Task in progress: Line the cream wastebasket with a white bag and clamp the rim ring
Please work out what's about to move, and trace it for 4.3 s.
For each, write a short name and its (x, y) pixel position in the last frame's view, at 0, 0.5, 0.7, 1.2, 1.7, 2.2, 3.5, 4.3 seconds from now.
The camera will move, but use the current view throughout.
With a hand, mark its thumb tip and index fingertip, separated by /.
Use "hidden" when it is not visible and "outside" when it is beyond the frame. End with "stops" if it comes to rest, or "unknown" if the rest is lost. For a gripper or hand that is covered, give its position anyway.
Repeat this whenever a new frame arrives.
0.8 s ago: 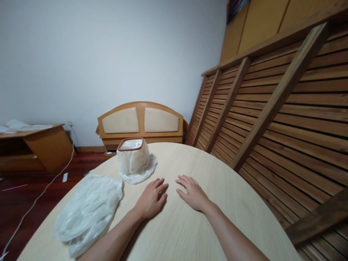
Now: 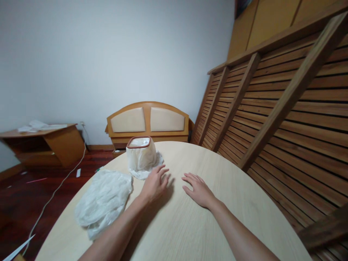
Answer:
cream wastebasket: (141, 156) (147, 156) (149, 159) (173, 180) (172, 184) (178, 200) (174, 214) (171, 213)
brown rim ring: (139, 143) (139, 143) (143, 145) (166, 161) (168, 165) (178, 176) (173, 191) (172, 189)
white plastic bag with scraps inside: (144, 160) (148, 162) (151, 164) (176, 192) (174, 197) (181, 215) (176, 224) (174, 223)
left hand: (166, 176)/(168, 170) (144, 149)/(146, 146) (149, 151)/(150, 149) (175, 173)/(178, 171) (172, 176)/(176, 177) (184, 189)/(186, 187) (162, 170)/(163, 168) (161, 168)/(166, 167)
right hand: (183, 187)/(181, 179) (184, 187)/(182, 180) (184, 187)/(181, 180) (194, 171)/(192, 173) (191, 168)/(191, 171) (186, 160)/(185, 160) (183, 176)/(181, 178) (185, 172)/(183, 177)

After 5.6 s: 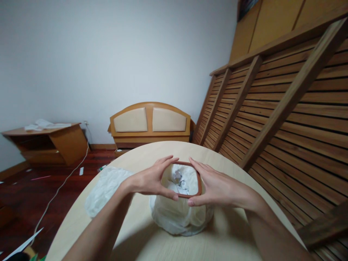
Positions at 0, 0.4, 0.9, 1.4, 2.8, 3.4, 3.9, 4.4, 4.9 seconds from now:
cream wastebasket: (181, 202) (181, 202) (181, 202) (181, 202) (186, 205) (184, 204) (184, 200) (181, 190) (179, 175)
brown rim ring: (181, 180) (181, 179) (182, 179) (182, 179) (209, 161) (213, 166) stops
white plastic bag with scraps inside: (181, 210) (181, 210) (181, 210) (181, 210) (187, 209) (185, 208) (185, 205) (182, 194) (180, 179)
left hand: (175, 201)/(179, 159) (177, 202)/(181, 161) (179, 204)/(183, 164) (179, 202)/(181, 162) (196, 200)/(191, 167) (197, 201)/(192, 166) (196, 198)/(190, 164) (190, 183)/(184, 158) (175, 167)/(175, 168)
right hand: (189, 204)/(187, 158) (188, 204)/(186, 160) (190, 205)/(185, 162) (190, 201)/(183, 162) (203, 165)/(221, 157) (208, 170)/(226, 168) (202, 154)/(201, 155) (189, 184)/(186, 182) (188, 169)/(184, 168)

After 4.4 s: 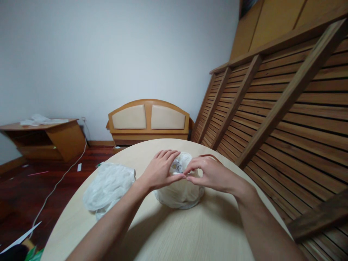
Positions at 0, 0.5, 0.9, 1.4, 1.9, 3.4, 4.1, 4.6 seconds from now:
cream wastebasket: (178, 184) (176, 171) (174, 166) (175, 166) (173, 167) (171, 168) (175, 169) (178, 171)
white plastic bag with scraps inside: (179, 188) (177, 174) (175, 169) (175, 170) (176, 163) (170, 158) (174, 162) (174, 161)
left hand: (187, 178)/(182, 155) (173, 163)/(173, 164) (164, 158)/(165, 158) (164, 158)/(165, 159) (168, 159)/(170, 158) (157, 156)/(156, 156) (158, 172)/(156, 174) (152, 156)/(153, 155)
right hand: (186, 179)/(183, 177) (185, 165)/(182, 164) (194, 180)/(190, 182) (194, 186)/(192, 188) (190, 164)/(187, 165) (178, 163)/(175, 159) (188, 163)/(185, 161) (191, 164)/(188, 165)

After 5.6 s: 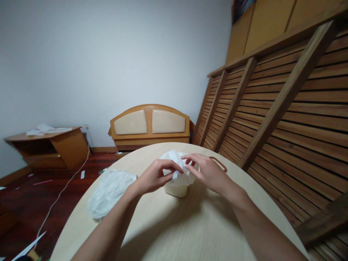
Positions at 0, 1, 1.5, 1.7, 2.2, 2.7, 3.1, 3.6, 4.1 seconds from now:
left hand: (177, 173)/(183, 174) (177, 168)/(181, 167) (168, 161)/(167, 162) (167, 164)/(165, 164) (166, 157)/(168, 147) (169, 157)/(171, 157) (158, 150)/(159, 150) (160, 148)/(158, 144) (176, 159)/(174, 148)
right hand: (186, 166)/(179, 161) (184, 165)/(183, 166) (189, 159)/(186, 154) (188, 160)/(183, 155) (188, 158)/(185, 159) (192, 155)/(190, 152) (197, 175)/(199, 164) (205, 154)/(201, 152) (183, 167)/(177, 159)

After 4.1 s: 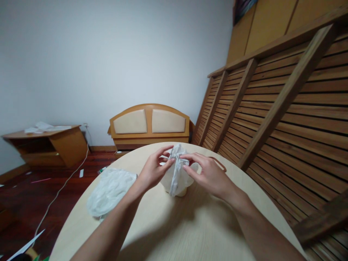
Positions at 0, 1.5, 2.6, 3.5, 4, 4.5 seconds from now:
white plastic bag with scraps inside: (177, 170) (184, 161) (181, 164) (184, 166) (196, 154) (203, 153)
left hand: (177, 159)/(175, 147) (174, 160)/(174, 161) (186, 172)/(184, 157) (184, 167)/(184, 157) (181, 170)/(182, 160) (181, 171)/(179, 172)
right hand: (184, 166)/(178, 158) (193, 156)/(190, 155) (187, 164)/(183, 163) (191, 163)/(184, 160) (216, 140)/(217, 136) (233, 137)/(233, 132)

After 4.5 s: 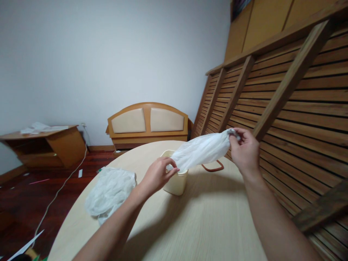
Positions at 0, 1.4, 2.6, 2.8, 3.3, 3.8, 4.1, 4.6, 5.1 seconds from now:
cream wastebasket: (175, 180) (163, 177) (168, 181) (169, 182) (171, 182) (172, 181) (170, 178) (165, 176) (164, 175)
white plastic bag with scraps inside: (200, 151) (181, 180) (182, 179) (183, 180) (181, 179) (180, 178) (179, 176) (179, 174) (184, 170)
left hand: (178, 169)/(176, 170) (167, 194)/(167, 189) (168, 196)/(167, 191) (169, 198)/(168, 193) (170, 197)/(168, 193) (168, 196)/(169, 189) (166, 194)/(167, 186) (165, 193)/(164, 182) (165, 191)/(162, 180)
right hand: (229, 135)/(229, 130) (186, 201)/(189, 168) (193, 191)/(189, 173) (187, 199)/(188, 171) (191, 183)/(188, 176) (192, 187)/(185, 180) (193, 185)/(185, 181) (201, 179)/(192, 176) (212, 171)/(205, 168)

